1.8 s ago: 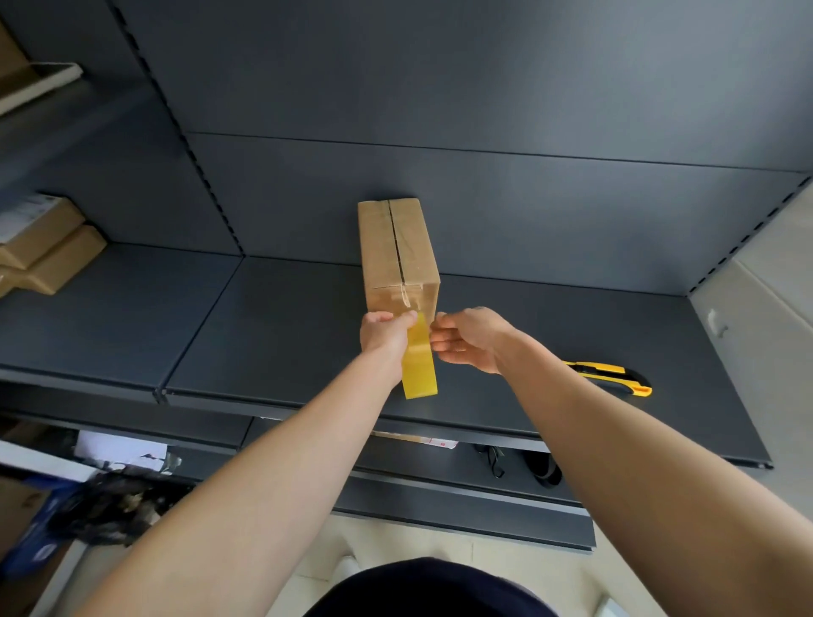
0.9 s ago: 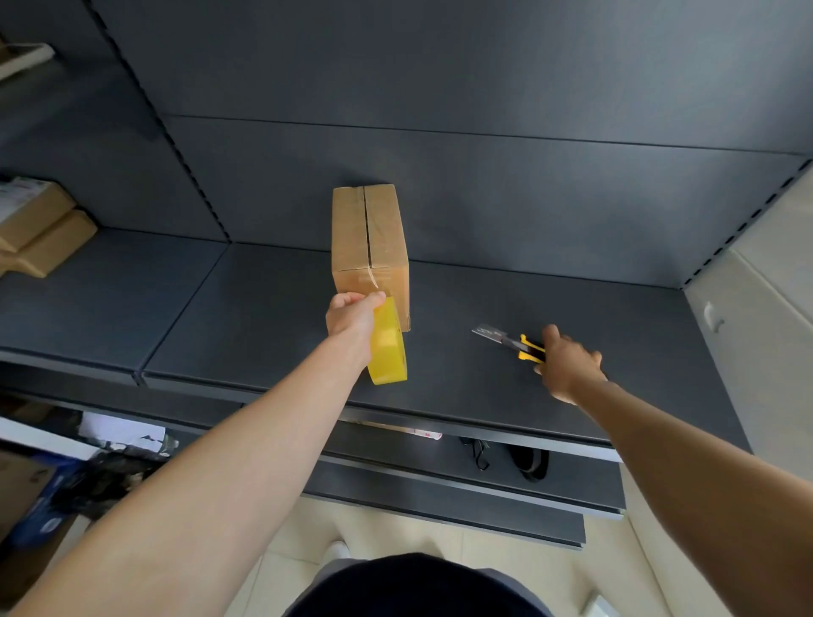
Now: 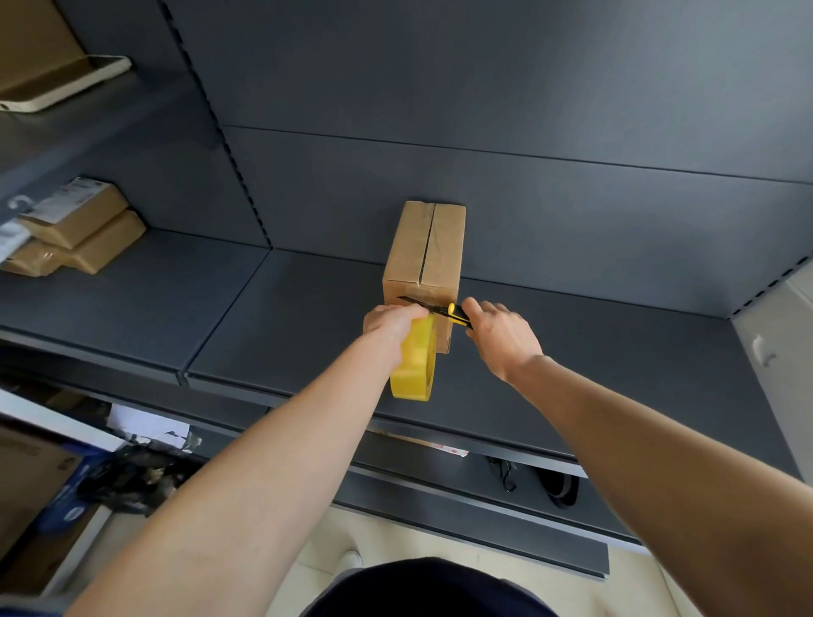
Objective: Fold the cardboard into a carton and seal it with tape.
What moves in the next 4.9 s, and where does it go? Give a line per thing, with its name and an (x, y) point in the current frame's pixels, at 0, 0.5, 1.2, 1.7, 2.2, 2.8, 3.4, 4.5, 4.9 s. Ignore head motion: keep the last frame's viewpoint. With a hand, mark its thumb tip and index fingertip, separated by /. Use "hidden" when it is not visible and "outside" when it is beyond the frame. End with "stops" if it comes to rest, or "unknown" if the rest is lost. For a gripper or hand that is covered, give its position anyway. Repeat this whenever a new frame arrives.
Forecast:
yellow tape roll: (414, 359) (401, 355) (401, 371) (414, 378) (451, 379) (494, 360) (499, 342) stops
yellow and black utility knife: (462, 317) (476, 318) (506, 372) (516, 377) hidden hidden (454, 354) stops
left hand: (432, 308)/(411, 311) (426, 306)/(400, 315) (414, 330)/(414, 327) (419, 337)/(421, 334) (458, 345)/(461, 347) (482, 338)/(469, 337) (402, 280)/(406, 281) (415, 290)/(413, 264) (387, 290)/(405, 258)
right hand: (481, 331)/(469, 311) (509, 349)/(482, 314) (523, 393)/(512, 361) (514, 386)/(507, 358) (466, 340)/(458, 352) (510, 325)/(511, 338) (509, 354)/(508, 358) (432, 303)/(444, 250) (426, 296)/(438, 248)

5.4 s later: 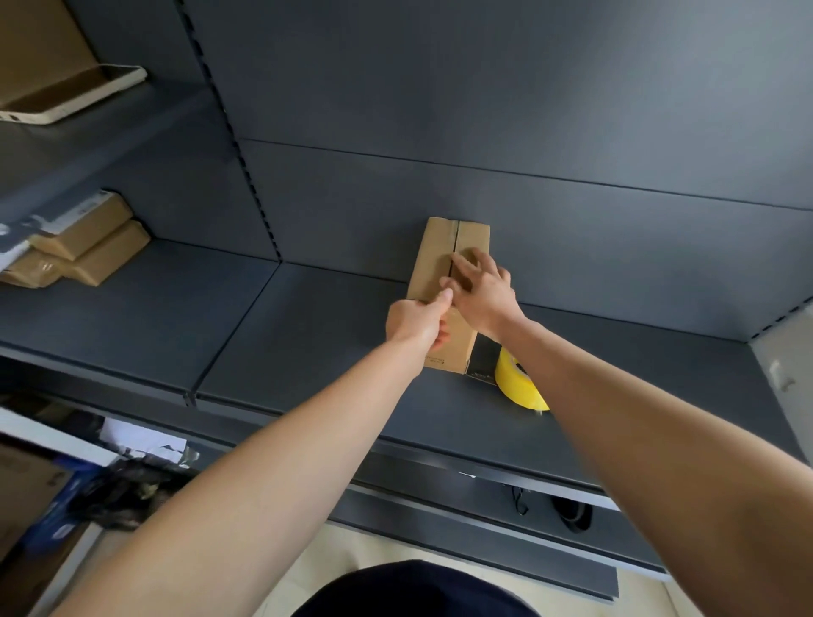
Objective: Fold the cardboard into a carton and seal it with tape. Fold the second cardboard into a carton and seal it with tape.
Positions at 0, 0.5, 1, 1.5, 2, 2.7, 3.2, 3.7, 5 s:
taped brown cardboard carton: (447, 290) (434, 294) (419, 309) (418, 308) (411, 290) (410, 274) stops
left hand: (449, 288)/(447, 315) (416, 289)/(404, 307) (375, 283)/(363, 296) (356, 278)/(352, 290) (365, 266)/(351, 259) (310, 244)/(323, 233) (42, 377)/(68, 353) outside outside
right hand: (444, 276)/(451, 255) (448, 256)/(480, 229) (440, 256)/(461, 268) (469, 258)/(476, 270) (477, 251)/(465, 273) (403, 238)/(398, 229) (116, 354)/(110, 330) outside outside

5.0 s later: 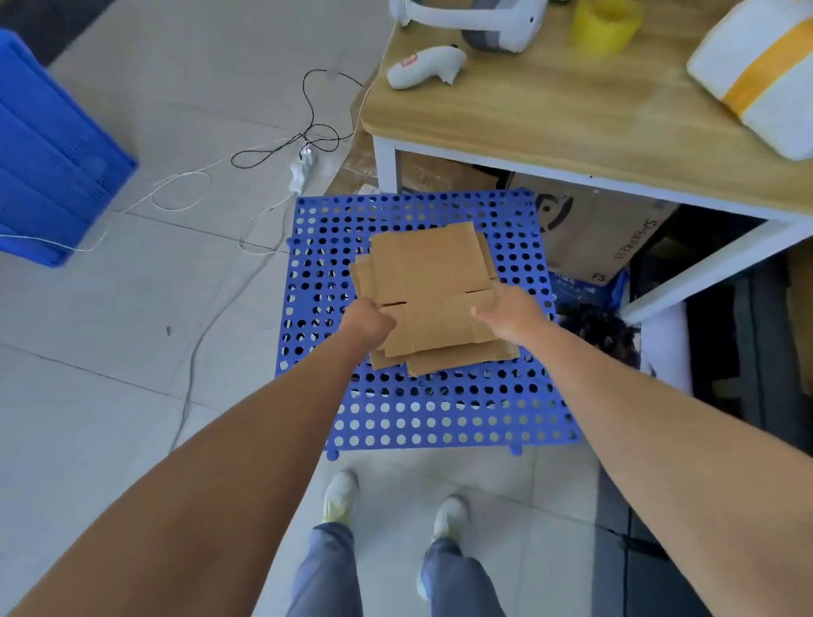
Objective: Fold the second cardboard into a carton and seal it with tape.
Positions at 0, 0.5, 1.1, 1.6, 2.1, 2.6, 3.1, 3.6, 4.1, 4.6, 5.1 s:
brown cardboard carton with creased flaps: (432, 288) (430, 290) (468, 248) outside outside hidden hidden hidden hidden hidden hidden
left hand: (390, 319)/(384, 315) (392, 324)/(385, 321) (409, 287)/(398, 275) (719, 297)/(738, 259) unknown
right hand: (475, 304)/(492, 300) (478, 316)/(484, 315) (536, 286)/(548, 284) outside unknown

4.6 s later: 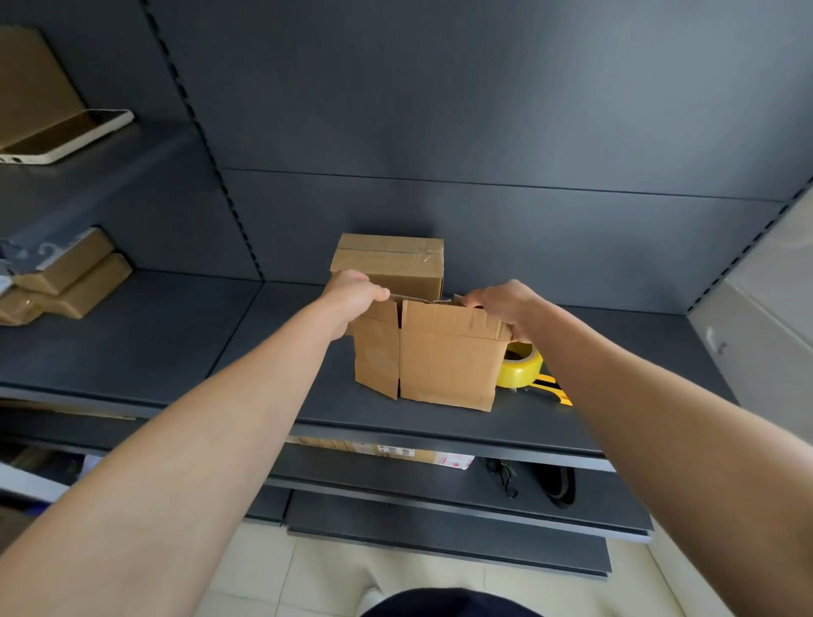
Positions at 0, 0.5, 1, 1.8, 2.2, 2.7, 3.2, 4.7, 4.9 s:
brown cardboard carton with creased flaps: (431, 352) (418, 349) (411, 346) (395, 343) (395, 350) (390, 340) (392, 334) (394, 325) (394, 326)
left hand: (384, 292)/(369, 278) (369, 286)/(355, 283) (368, 308)/(339, 277) (364, 308)/(344, 300) (361, 310)/(340, 309) (361, 292)/(334, 291) (349, 303)/(315, 285) (352, 312)/(351, 264) (358, 315)/(355, 268)
right hand: (461, 305)/(471, 308) (454, 309)/(465, 308) (436, 291)/(461, 301) (446, 297)/(444, 290) (440, 296)/(429, 268) (438, 305)/(429, 291) (412, 303)/(424, 303) (430, 265)/(442, 280) (429, 261)/(438, 283)

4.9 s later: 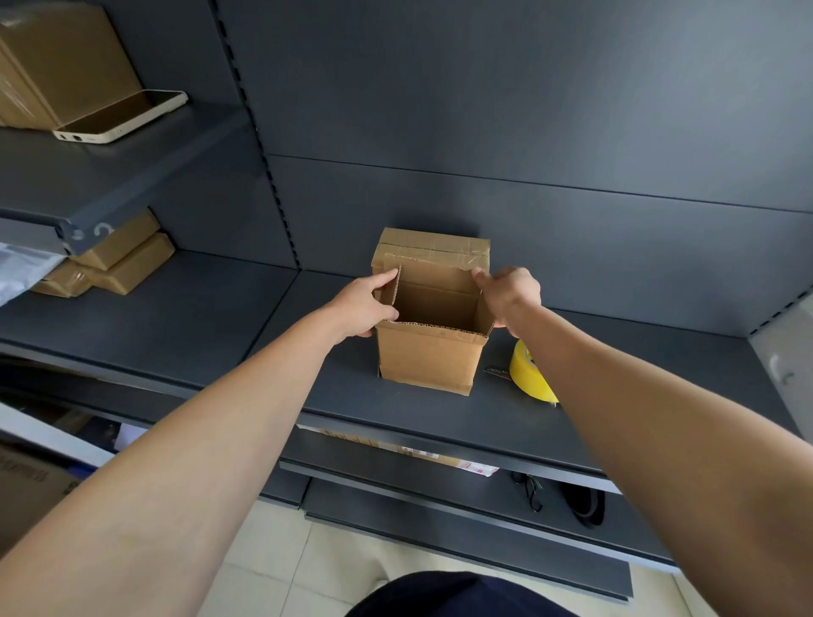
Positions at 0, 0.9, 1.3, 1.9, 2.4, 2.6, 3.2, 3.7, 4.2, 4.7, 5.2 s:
yellow tape roll: (531, 374) (531, 374) (531, 374) (531, 374) (531, 374) (531, 374) (531, 374) (531, 374) (531, 374) (531, 374) (561, 367)
left hand: (398, 314)/(397, 265) (393, 315)/(407, 289) (402, 315)/(409, 288) (412, 317)/(409, 303) (398, 315)/(395, 305) (399, 315)/(388, 278) (395, 309)/(401, 298) (396, 295)/(384, 287) (387, 296)/(383, 287) (392, 288)/(386, 278) (390, 297)/(381, 290)
right hand: (476, 263)/(483, 287) (481, 266)/(475, 288) (463, 309)/(473, 299) (482, 310)/(468, 286) (487, 265)/(466, 296) (472, 273)/(465, 300) (465, 314)/(467, 290) (472, 302)/(468, 289) (470, 301)/(476, 288) (525, 325)/(522, 324) (524, 378)/(537, 366)

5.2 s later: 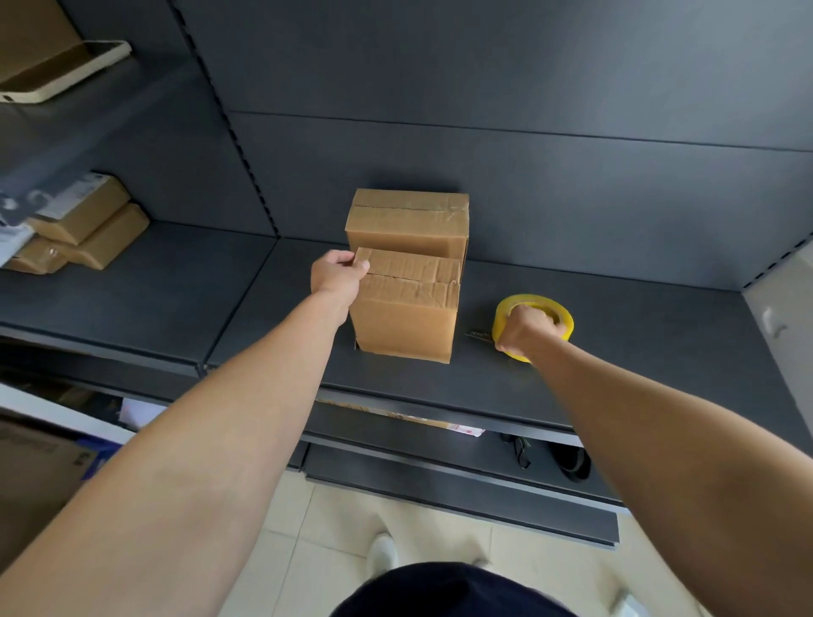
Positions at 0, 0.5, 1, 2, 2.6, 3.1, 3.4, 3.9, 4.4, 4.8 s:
yellow tape roll: (533, 327) (522, 274) (376, 224) (354, 214) (326, 219) (339, 214) (347, 217) (351, 219) (373, 215) (394, 222)
brown cardboard carton with creased flaps: (405, 305) (405, 306) (392, 309) (384, 307) (371, 301) stops
left hand: (363, 261)/(355, 254) (365, 261)/(354, 257) (366, 259)/(355, 261) (366, 257)/(377, 261) (390, 209)/(386, 243) (387, 224)/(382, 234) (378, 233)/(375, 239) (377, 245)/(373, 248) (394, 241)/(393, 242) (405, 246)/(411, 229)
right hand: (505, 340)/(520, 328) (517, 264)/(518, 263) (430, 202)/(436, 207) (419, 202)/(436, 203) (403, 209)/(416, 216) (399, 200)/(408, 214) (391, 267)/(393, 245) (431, 233)/(431, 185) (459, 227)/(455, 187) (474, 210)/(471, 207)

